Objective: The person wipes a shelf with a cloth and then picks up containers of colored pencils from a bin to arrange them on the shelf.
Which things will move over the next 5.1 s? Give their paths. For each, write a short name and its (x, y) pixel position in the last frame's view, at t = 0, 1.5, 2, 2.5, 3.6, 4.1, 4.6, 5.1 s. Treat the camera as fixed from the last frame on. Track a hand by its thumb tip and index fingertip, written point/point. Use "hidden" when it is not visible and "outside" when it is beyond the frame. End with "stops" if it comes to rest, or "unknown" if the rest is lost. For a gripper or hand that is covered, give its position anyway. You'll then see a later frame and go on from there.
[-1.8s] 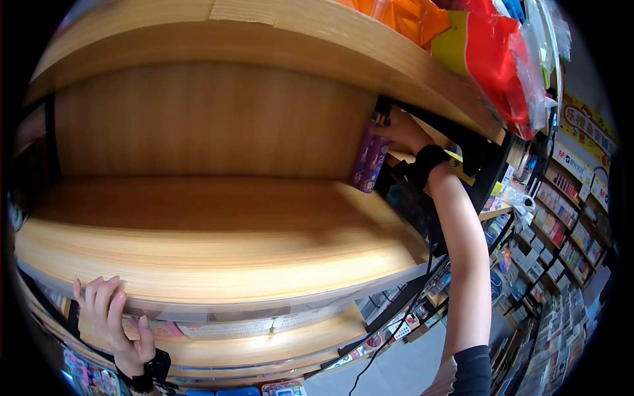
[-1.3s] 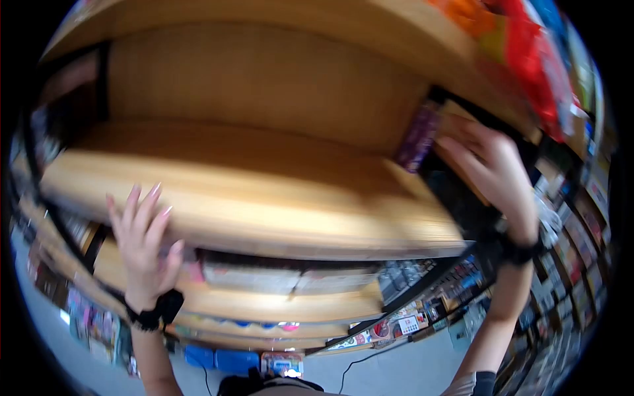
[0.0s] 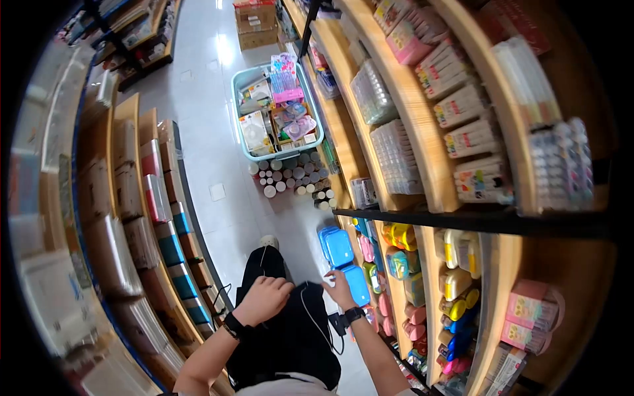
dark green 24-color pencil tube: hidden (317, 199) (304, 230) (400, 388) hidden hidden hidden hidden
dark green 24-color pencil tube: hidden hidden (311, 224) (417, 363) hidden hidden hidden hidden
left hand: (285, 296)/(289, 288) (270, 234)/(271, 230) (285, 252)/(286, 236) (357, 378)/(403, 339) unknown
right hand: (322, 282)/(328, 275) (319, 208)/(325, 201) (309, 246)/(313, 233) outside/(406, 374) unknown

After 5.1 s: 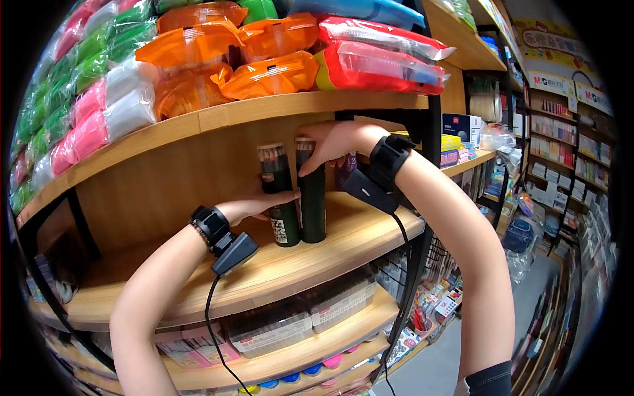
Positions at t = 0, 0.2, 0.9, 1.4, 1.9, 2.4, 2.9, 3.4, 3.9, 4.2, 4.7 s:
dark green 24-color pencil tube: (280, 195) (287, 188) (302, 168) stops
dark green 24-color pencil tube: (312, 190) (319, 181) (322, 166) (318, 165) stops
left hand: (300, 195)/(289, 182) (306, 192)/(291, 176) (315, 189)/(290, 172) (311, 189)/(293, 179) (307, 189)/(289, 184) (304, 196)/(294, 189) (280, 231)/(278, 227) outside unknown
right hand: (305, 177)/(300, 143) (309, 168)/(310, 144) (320, 161)/(311, 130) (319, 160)/(312, 126) (314, 161)/(310, 128) (313, 163)/(312, 124) (323, 200)/(318, 177) outside outside outside outside

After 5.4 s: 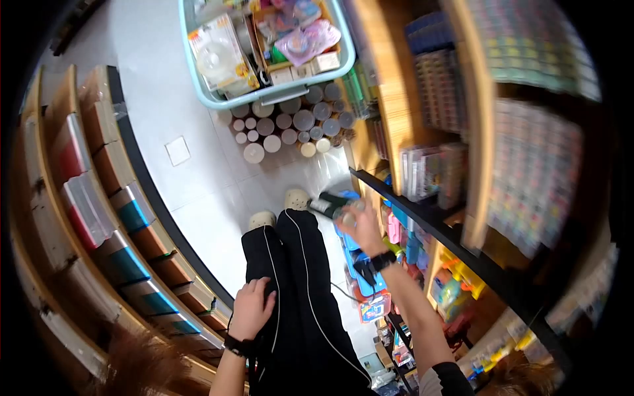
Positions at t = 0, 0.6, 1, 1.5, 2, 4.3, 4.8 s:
dark green 18-color pencil tube: (327, 210) hidden hidden outside hidden hidden outside
left hand: (274, 294)/(268, 281) outside unknown

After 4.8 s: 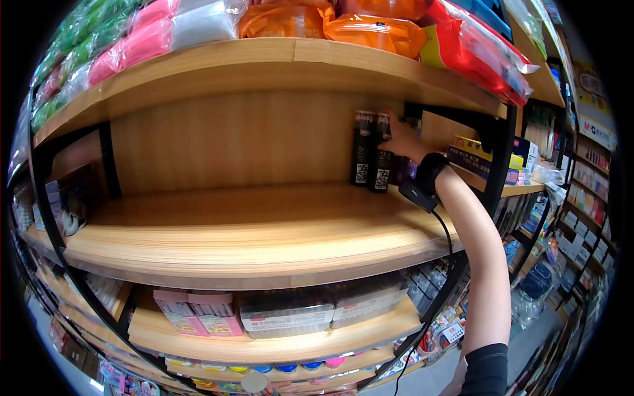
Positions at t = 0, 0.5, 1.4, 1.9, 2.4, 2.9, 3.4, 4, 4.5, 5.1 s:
dark green 24-color pencil tube: (380, 153) (385, 155) (382, 172) (382, 172) (382, 172) (382, 172) (382, 172) (382, 172) hidden hidden
dark green 18-color pencil tube: (257, 384) (258, 382) outside (474, 348) (368, 172) (367, 173) (367, 161) (367, 162) hidden hidden
left hand: outside outside/(290, 385) (234, 381)/(332, 386) outside/(282, 355) outside/(291, 378) outside/(298, 374) outside/(293, 373) outside/(297, 379) outside outside
right hand: (379, 149)/(382, 109) (383, 149)/(389, 111) outside/(265, 355) (409, 374)/(499, 385) (361, 156)/(361, 109) (368, 173)/(364, 112) (369, 164)/(362, 116) (369, 163)/(360, 114) (347, 368)/(335, 361) outside

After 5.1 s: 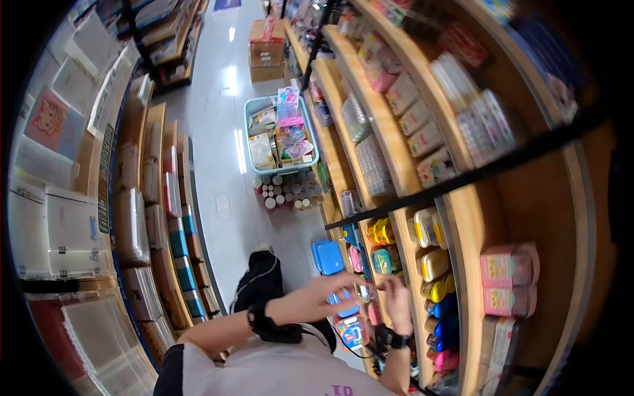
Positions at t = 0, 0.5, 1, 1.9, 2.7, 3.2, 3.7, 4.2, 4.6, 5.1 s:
red colored-pencil tube: (269, 203) (269, 203) (269, 203) (266, 208) (245, 236) (246, 239) (222, 220) (242, 183) (372, 239) (453, 321)
red colored-pencil tube: (258, 182) (258, 182) (258, 182) (258, 182) (253, 181) (249, 187) (242, 195) (290, 143) (478, 265) hidden
left hand: (354, 305)/(362, 287) (267, 209)/(266, 205) (262, 237)/(262, 235) (256, 233)/(247, 227) (250, 238)/(240, 231) (251, 240)/(239, 236) (222, 214)/(222, 213) (236, 193)/(251, 169) (372, 252)/(394, 211) (435, 349)/(462, 316)
right hand: (387, 285)/(384, 285) (292, 235)/(292, 228) (271, 206)/(270, 200) (268, 215)/(270, 204) (255, 185)/(249, 178) (254, 190)/(251, 186) (248, 194)/(252, 186) (290, 172)/(336, 123) (445, 280)/(522, 290) unknown

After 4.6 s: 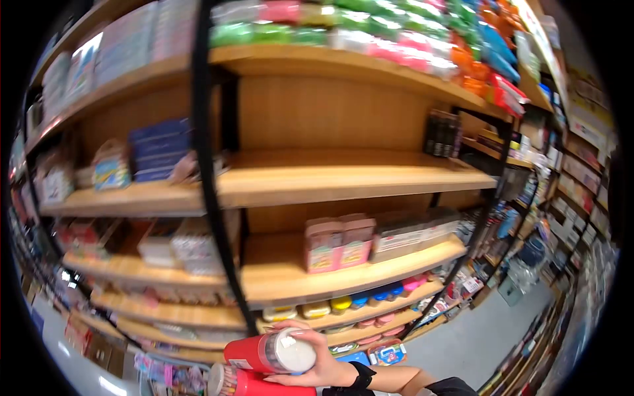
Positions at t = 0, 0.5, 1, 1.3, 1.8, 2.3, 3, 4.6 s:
red colored-pencil tube: (260, 384) (353, 318) (376, 299) (380, 290) (378, 299) (374, 297) hidden (398, 275)
red colored-pencil tube: (269, 353) (483, 173) (443, 138) (441, 138) (440, 136) (434, 135) (431, 136) (428, 132)
left hand: (267, 389)/(243, 364) (372, 333)/(346, 311) (392, 316)/(368, 298) (398, 308)/(375, 291) (395, 312)/(369, 296) (393, 313)/(371, 299) unknown
right hand: (273, 377)/(289, 334) (486, 209)/(481, 175) (442, 132)/(441, 108) (441, 130)/(439, 108) (439, 127)/(437, 106) (429, 125)/(427, 106) (420, 117)/(421, 103) (421, 132)/(423, 104)

